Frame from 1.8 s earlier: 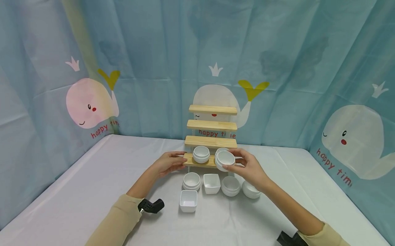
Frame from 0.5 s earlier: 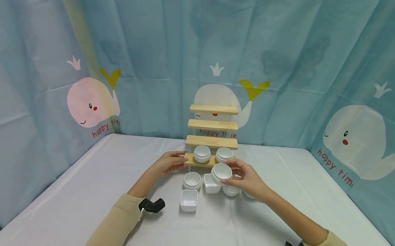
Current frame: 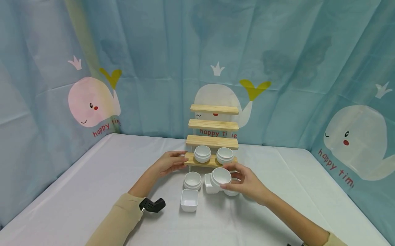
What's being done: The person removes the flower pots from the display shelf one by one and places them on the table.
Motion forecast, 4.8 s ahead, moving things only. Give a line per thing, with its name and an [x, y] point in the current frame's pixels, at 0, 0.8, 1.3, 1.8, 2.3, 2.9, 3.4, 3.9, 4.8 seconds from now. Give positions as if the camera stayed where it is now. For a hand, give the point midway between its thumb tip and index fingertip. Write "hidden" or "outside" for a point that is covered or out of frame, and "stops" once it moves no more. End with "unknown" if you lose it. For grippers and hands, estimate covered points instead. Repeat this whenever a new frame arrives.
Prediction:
round white ceramic flower pot: [220, 178] [218, 185] [217, 188] [217, 191] [216, 195] [216, 199] [216, 200] stops
right hand: [218, 179] [216, 186] [215, 188] [214, 190] [214, 195] [213, 200] [213, 201] stops

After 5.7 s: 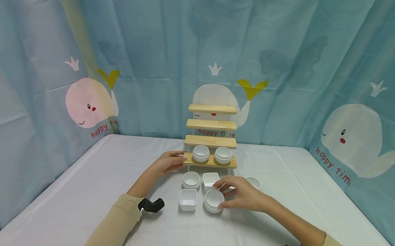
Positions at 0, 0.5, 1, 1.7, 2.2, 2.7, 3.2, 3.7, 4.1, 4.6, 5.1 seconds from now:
right hand: [213, 199] [214, 196] [216, 193] [218, 187] [218, 183] [217, 178] [215, 171] [212, 165] [208, 159] [203, 152] [199, 148]

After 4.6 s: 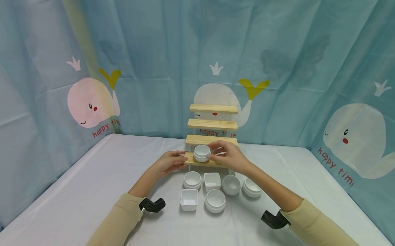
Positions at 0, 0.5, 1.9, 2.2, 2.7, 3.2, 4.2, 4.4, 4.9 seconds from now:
right hand: [204, 152] [200, 148] [197, 150] [196, 151] [193, 153] [192, 153] [194, 147] stops

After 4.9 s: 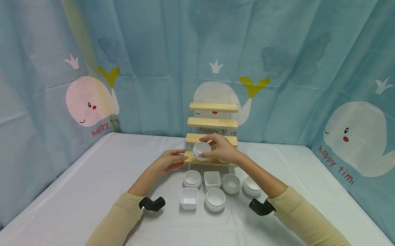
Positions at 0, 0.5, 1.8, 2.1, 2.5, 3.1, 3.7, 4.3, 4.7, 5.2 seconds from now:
round white ceramic flower pot: [202, 151] [204, 156] [211, 164] [213, 166] [216, 167] [222, 171] [227, 172] [232, 176] [234, 179] [238, 183]
right hand: [196, 149] [196, 154] [205, 163] [206, 166] [210, 167] [216, 171] [221, 172] [226, 176] [228, 179] [231, 183]

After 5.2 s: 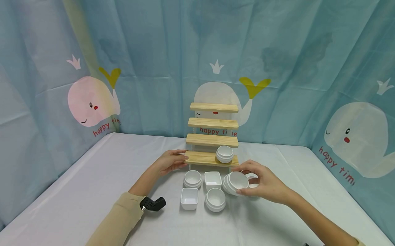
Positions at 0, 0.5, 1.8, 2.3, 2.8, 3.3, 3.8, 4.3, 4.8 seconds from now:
round white ceramic flower pot: [238, 183] [239, 187] [239, 199] [238, 202] stops
right hand: [231, 183] [233, 187] [233, 199] [232, 201] [232, 203] [232, 204] [232, 204] [234, 201] [235, 195]

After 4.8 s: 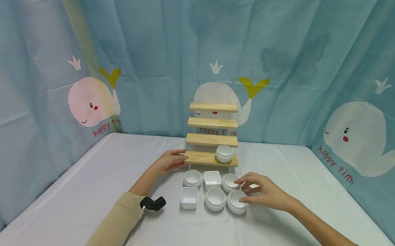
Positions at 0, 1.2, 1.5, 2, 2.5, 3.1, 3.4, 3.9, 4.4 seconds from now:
right hand: [234, 194] [237, 182] [238, 180] [239, 178] [239, 174] [237, 168] [236, 165] [234, 159] [233, 154]

